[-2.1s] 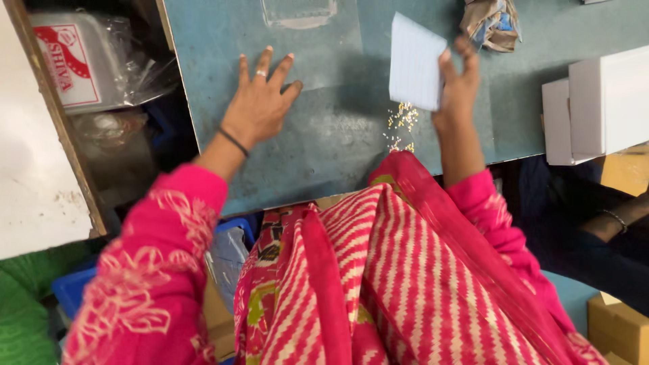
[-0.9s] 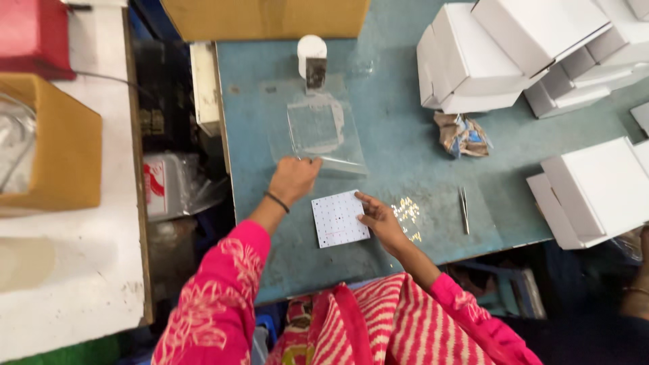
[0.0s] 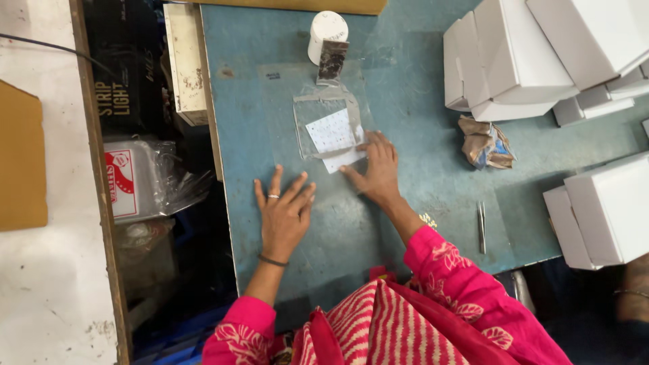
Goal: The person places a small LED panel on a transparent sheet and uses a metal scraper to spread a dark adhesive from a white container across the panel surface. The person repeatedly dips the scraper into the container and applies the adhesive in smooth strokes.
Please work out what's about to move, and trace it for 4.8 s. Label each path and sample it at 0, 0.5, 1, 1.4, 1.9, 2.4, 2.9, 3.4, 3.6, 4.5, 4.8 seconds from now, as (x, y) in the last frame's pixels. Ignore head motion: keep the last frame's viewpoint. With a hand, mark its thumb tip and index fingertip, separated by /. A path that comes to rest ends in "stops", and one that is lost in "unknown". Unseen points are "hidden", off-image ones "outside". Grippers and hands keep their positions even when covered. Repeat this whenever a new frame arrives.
white square LED panel: (336, 140) (326, 131) stops
transparent plastic stencil sheet: (328, 126) (323, 137) stops
left hand: (311, 199)/(313, 188) (312, 207)/(316, 193) (313, 203)/(316, 193) (314, 202)/(317, 190) (311, 202)/(313, 195) (292, 207)/(298, 189) (301, 213)/(307, 194) (301, 214)/(307, 203) (302, 214)/(308, 202) (298, 212)/(312, 195) (319, 215)/(328, 197)
right hand: (343, 169)/(360, 144) (346, 160)/(350, 129) (344, 157)/(356, 129) (344, 157)/(354, 126) (345, 155)/(352, 128) (351, 154)/(356, 127) (346, 160)/(354, 134) (345, 152)/(355, 130) (343, 152)/(351, 130) (355, 150)/(357, 131) (353, 154)/(355, 138)

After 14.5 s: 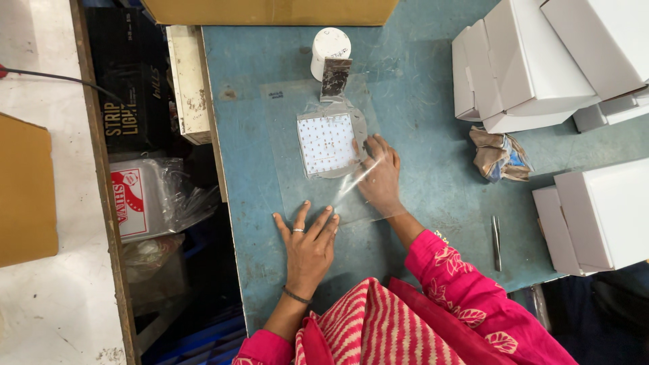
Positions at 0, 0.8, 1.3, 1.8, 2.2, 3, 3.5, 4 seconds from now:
right hand: (357, 165)/(355, 142) (360, 165)/(363, 166) (357, 170)/(362, 148) (349, 147)/(358, 116) (347, 147)/(354, 116) (359, 168)/(365, 139) (359, 168)/(357, 136) (359, 167)/(365, 145)

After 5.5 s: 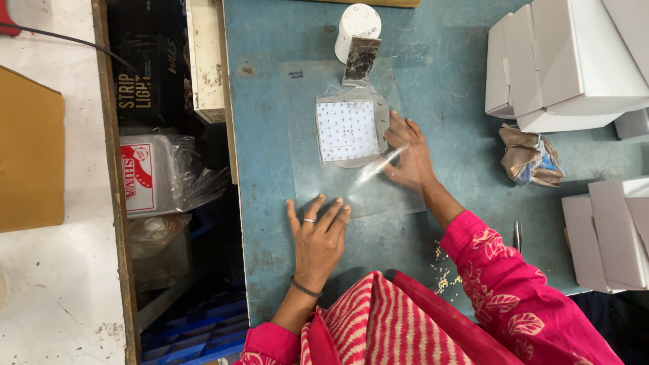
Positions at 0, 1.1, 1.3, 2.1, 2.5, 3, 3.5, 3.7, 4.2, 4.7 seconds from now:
flat metal scraper: (361, 60) (361, 60) (361, 60) (361, 60) (361, 60) (361, 60) (359, 75) (358, 73) (371, 66) (352, 71)
left hand: (346, 220)/(347, 208) (357, 222)/(362, 204) (357, 221)/(363, 204) (355, 221)/(359, 205) (372, 228)/(366, 194) (382, 229)/(366, 193) (383, 226)/(368, 193) (384, 225)/(368, 192) stops
right hand: (381, 160)/(386, 135) (385, 159)/(387, 136) (385, 161)/(388, 136) (418, 162)/(415, 144) (414, 158)/(411, 140) (376, 64)/(409, 24) (367, 86)/(359, 72) (366, 79)/(369, 76) (381, 71)/(382, 68) (364, 75)/(357, 69)

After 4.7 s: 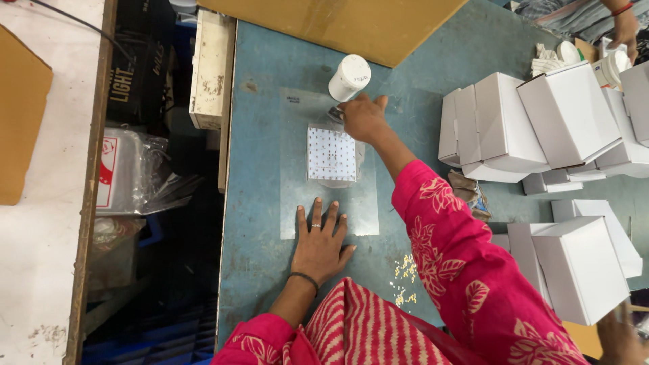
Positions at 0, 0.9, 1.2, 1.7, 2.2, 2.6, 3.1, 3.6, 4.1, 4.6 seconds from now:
flat metal scraper: (337, 114) (316, 145) (313, 176) (337, 134) (321, 137) (308, 123) (328, 133) (351, 140) (354, 134) (340, 164)
right hand: (347, 119)/(341, 113) (330, 150)/(315, 148) (327, 177)/(310, 173) (342, 137)/(334, 130) (334, 136)/(316, 136) (326, 120)/(302, 124) (346, 126)/(331, 137) (369, 133)/(349, 143) (366, 143)/(348, 131) (361, 181)/(341, 165)

